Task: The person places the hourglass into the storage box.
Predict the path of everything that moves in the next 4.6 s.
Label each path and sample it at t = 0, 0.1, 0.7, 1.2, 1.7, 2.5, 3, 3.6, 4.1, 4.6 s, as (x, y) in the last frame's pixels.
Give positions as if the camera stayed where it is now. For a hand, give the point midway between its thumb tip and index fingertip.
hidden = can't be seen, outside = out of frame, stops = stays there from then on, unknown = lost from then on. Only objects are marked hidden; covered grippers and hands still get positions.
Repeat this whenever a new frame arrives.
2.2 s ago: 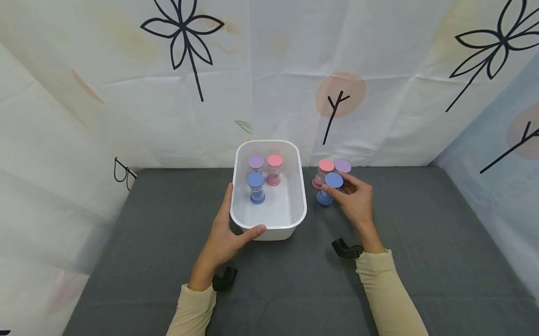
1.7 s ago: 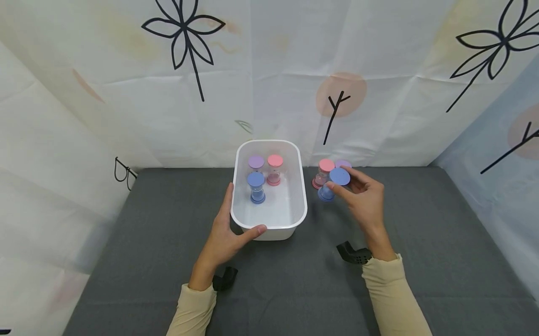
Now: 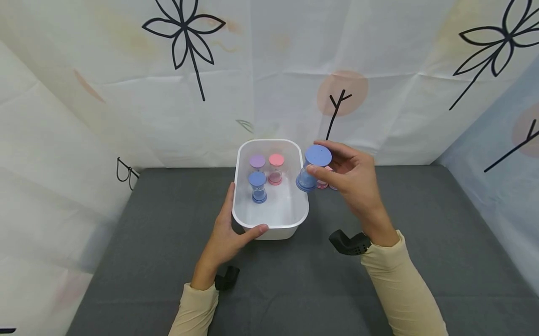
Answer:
blue hourglass: (312, 169) (308, 167) (281, 162) (273, 165) (274, 170) (274, 182) (273, 183) stops
right hand: (311, 157) (306, 156) (271, 150) (263, 154) (263, 161) (268, 175) (270, 179) (271, 180) (270, 177) (273, 168)

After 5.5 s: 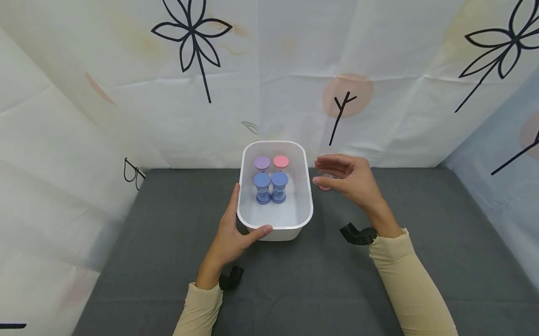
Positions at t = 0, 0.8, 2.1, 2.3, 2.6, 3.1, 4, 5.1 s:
purple hourglass: (345, 175) (345, 175) (345, 175) (345, 177) (345, 176) (350, 181) (342, 187) (329, 178)
right hand: (317, 171) (351, 169) (351, 167) (348, 167) (347, 167) (354, 171) (345, 179) (332, 170)

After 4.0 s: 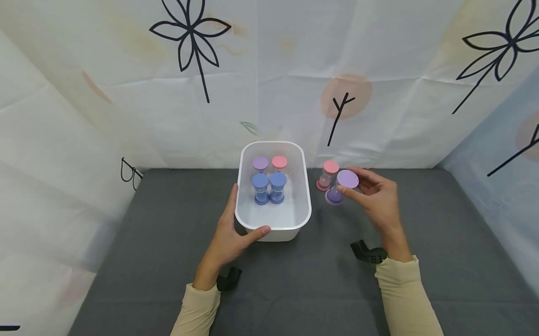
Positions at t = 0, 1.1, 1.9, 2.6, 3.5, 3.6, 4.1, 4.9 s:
purple hourglass: (341, 188) (328, 179) (269, 179) (260, 192) (256, 203) (256, 204) (254, 208) (258, 213)
right hand: (344, 180) (330, 171) (260, 172) (250, 187) (248, 200) (248, 201) (247, 205) (247, 200)

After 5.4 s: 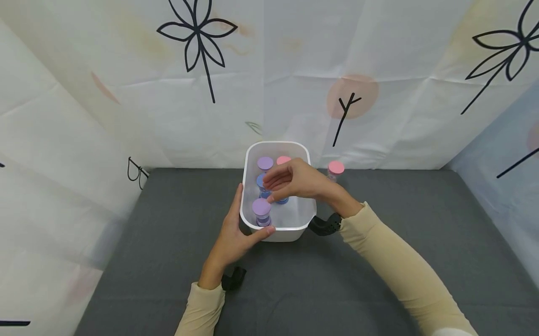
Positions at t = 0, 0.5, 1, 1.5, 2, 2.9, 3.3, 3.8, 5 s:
pink hourglass: (333, 174) (333, 174) (333, 174) (333, 174) (334, 176) (338, 184) (342, 185) (342, 190) (304, 181)
right hand: (264, 192) (297, 182) (335, 165) (346, 159) (337, 167) (341, 176) (344, 179) (344, 184) (300, 171)

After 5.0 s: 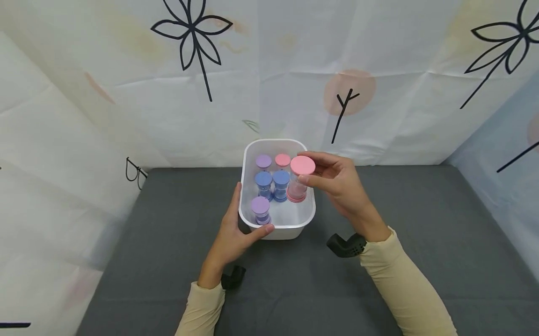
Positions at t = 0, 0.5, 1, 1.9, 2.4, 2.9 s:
pink hourglass: (300, 179) (285, 188) (284, 195) (279, 207) stops
right hand: (298, 169) (277, 181) (275, 191) (274, 203) stops

